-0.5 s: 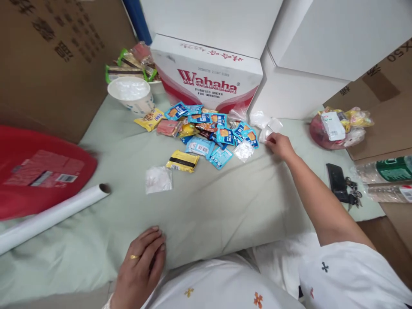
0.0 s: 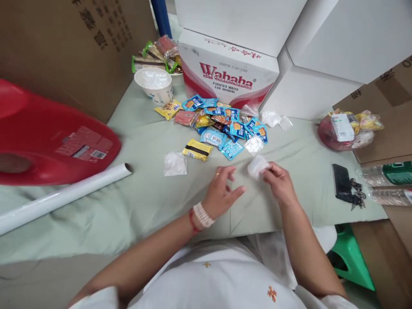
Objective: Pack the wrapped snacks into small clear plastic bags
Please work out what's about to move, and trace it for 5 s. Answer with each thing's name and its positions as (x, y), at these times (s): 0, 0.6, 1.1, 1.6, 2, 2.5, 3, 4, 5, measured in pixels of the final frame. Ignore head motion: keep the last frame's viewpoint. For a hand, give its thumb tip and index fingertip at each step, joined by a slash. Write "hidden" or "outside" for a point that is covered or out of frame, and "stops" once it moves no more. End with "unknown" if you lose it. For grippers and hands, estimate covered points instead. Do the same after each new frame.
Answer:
clear plastic bag: (258, 167) (263, 176) (251, 196) (265, 179) (247, 180) (251, 180) (245, 183) (257, 186) (250, 183)
left hand: (241, 185)/(236, 177) (247, 177)/(241, 182) (251, 187)/(242, 188) (224, 177)/(223, 186) (226, 181)/(227, 196) (238, 195)/(235, 186) (224, 189)/(226, 174) (242, 200)/(242, 192) (237, 177)/(233, 168)
right hand: (262, 169)/(263, 171) (274, 182)/(274, 186) (265, 186)/(263, 187) (292, 183)/(293, 183) (253, 186)/(251, 187) (258, 186)/(260, 189) (265, 186)/(265, 188) (272, 193)/(272, 195) (269, 201)/(268, 205)

